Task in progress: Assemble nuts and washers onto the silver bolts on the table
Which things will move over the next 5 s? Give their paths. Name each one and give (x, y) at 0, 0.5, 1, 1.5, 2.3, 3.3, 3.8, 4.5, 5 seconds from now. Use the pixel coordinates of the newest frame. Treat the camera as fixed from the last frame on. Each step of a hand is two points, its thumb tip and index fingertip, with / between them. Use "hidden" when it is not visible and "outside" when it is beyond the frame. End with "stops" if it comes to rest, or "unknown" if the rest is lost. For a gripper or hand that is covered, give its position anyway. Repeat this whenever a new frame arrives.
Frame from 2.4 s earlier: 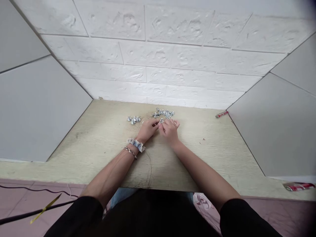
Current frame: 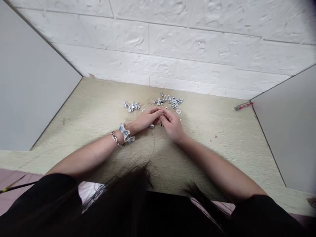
left hand: (166, 111)/(163, 118) (166, 111)/(166, 115) (163, 111)/(166, 112) (163, 110)/(164, 115) (164, 111)/(165, 115) (166, 112)/(163, 118) (162, 108)/(161, 117) (163, 111)/(164, 107) (164, 110)/(165, 108)

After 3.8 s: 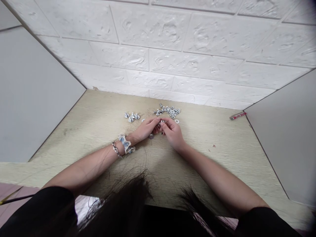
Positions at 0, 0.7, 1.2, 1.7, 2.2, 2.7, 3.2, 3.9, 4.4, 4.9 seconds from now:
left hand: (162, 119)/(161, 127) (163, 121)/(164, 118) (164, 121)/(165, 119) (164, 121)/(167, 121) (166, 123)/(169, 124) (161, 119)/(163, 118) (162, 119)/(163, 119) (165, 123)/(165, 120) (165, 122)/(165, 120) (164, 121)/(156, 130)
right hand: (160, 123)/(159, 120) (166, 117)/(163, 125) (165, 120)/(162, 128) (165, 119)/(163, 129) (167, 118)/(161, 126) (161, 123)/(161, 129) (161, 123)/(164, 120) (166, 119)/(162, 126) stops

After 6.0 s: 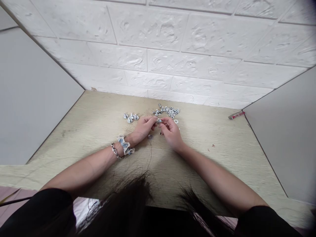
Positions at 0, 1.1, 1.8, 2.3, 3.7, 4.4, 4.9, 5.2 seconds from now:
left hand: (157, 117)/(155, 128) (157, 119)/(153, 128) (160, 120)/(155, 130) (161, 120)/(156, 130) (163, 122)/(156, 130) stops
right hand: (160, 125)/(160, 121) (159, 123)/(160, 132) (159, 125)/(158, 123) (158, 126)/(156, 124) (159, 127)/(159, 124) (159, 128)/(159, 127) stops

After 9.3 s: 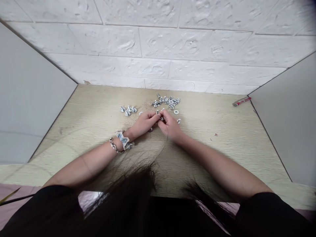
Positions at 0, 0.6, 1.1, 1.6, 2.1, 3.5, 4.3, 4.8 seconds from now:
silver bolt: (161, 118) (161, 118) (161, 117) (157, 116) (156, 114) (156, 116) (155, 115) (159, 118)
left hand: (163, 114)/(155, 123) (163, 114)/(155, 124) (162, 113)/(155, 123) (158, 114)/(155, 124) (155, 109)/(152, 119) (157, 113)/(154, 122) (154, 110)/(152, 119) (160, 115)/(155, 124)
right hand: (158, 121)/(158, 119) (159, 121)/(158, 119) (158, 120)/(158, 118) (157, 115)/(158, 122) (159, 117)/(159, 119) (156, 118)/(156, 118) (157, 117)/(159, 116) (159, 114)/(159, 121)

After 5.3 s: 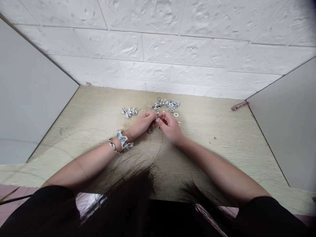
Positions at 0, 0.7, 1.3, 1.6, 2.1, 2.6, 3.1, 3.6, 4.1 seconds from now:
right hand: (156, 120)/(157, 119) (157, 120)/(157, 116) (158, 117)/(160, 126) (157, 119)/(156, 118) (154, 122)/(155, 120) (159, 116)/(161, 128) (157, 118)/(160, 127) stops

